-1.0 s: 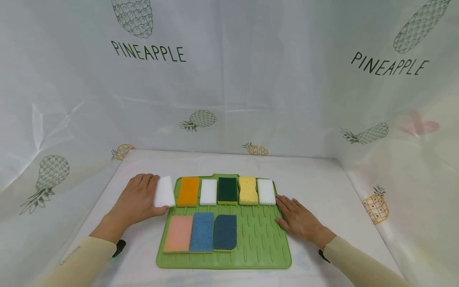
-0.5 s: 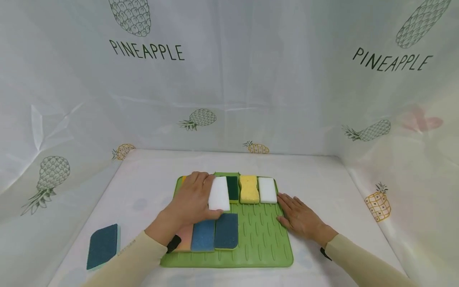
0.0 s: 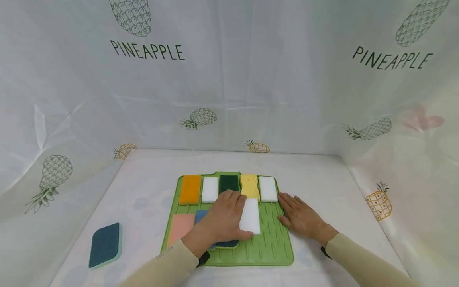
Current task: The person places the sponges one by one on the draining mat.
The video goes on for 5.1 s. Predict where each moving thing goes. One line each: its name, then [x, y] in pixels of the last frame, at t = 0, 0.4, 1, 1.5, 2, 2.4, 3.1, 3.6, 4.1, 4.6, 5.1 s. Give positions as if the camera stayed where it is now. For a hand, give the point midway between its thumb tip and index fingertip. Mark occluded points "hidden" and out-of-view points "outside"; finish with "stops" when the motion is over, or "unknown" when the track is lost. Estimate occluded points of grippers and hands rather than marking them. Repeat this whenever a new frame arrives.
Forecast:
white sponge: [250, 216] [256, 229] [253, 229] [252, 230] stops
left hand: [250, 219] [256, 231] [254, 233] [252, 234] [252, 234] [252, 234] [230, 216] [154, 221] [104, 240] [103, 246] [104, 248]

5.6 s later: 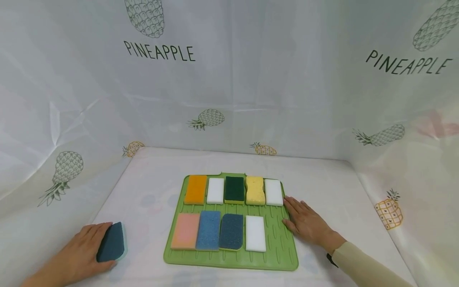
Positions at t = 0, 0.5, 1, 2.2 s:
dark blue and mint sponge: [111, 242] [121, 211] [149, 192] hidden
left hand: [110, 248] [117, 217] [146, 194] unknown

